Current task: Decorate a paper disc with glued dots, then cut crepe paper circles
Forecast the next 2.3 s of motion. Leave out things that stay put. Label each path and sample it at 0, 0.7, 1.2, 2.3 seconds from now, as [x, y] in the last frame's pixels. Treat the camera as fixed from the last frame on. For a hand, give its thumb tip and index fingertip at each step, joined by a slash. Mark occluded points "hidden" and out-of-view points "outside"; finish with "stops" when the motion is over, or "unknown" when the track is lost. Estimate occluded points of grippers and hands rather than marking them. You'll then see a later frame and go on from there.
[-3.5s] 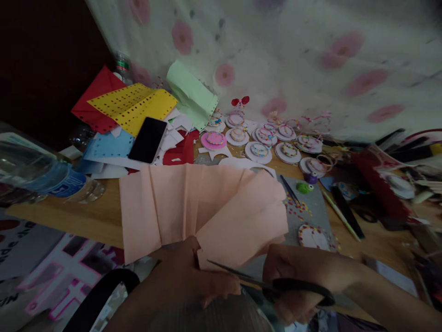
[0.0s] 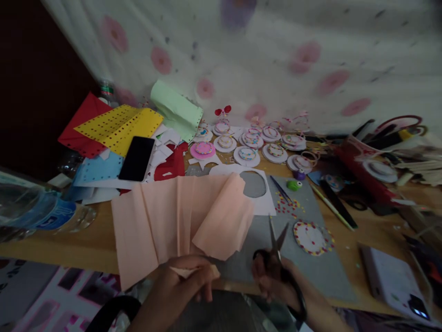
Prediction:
black-handled scissors: hidden [287, 254] [296, 251] [267, 230]
small peach crepe paper strip: [197, 272] [252, 188] [277, 167] [277, 167]
left hand: [218, 266]/[216, 287] [280, 192]/[276, 201] [299, 167]/[298, 156] [217, 252]/[212, 267]

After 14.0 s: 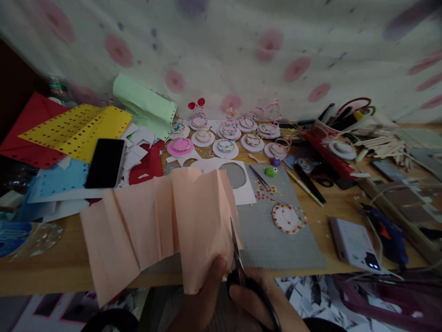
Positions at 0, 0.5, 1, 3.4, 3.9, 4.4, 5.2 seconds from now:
left hand: [222, 252]/[226, 272] [221, 253]/[219, 256] unknown
right hand: [230, 287]/[234, 308] [229, 288]/[241, 306] [233, 296]/[245, 313] [239, 293]/[236, 308] [228, 300]/[229, 314] [231, 298]/[233, 320] [229, 305]/[246, 318]

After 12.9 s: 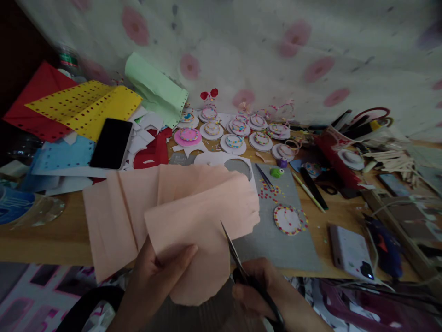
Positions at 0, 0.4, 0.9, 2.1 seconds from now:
right hand: [229, 291]/[244, 304] [230, 291]/[247, 305] [231, 303]/[252, 307] [235, 310]/[255, 306]

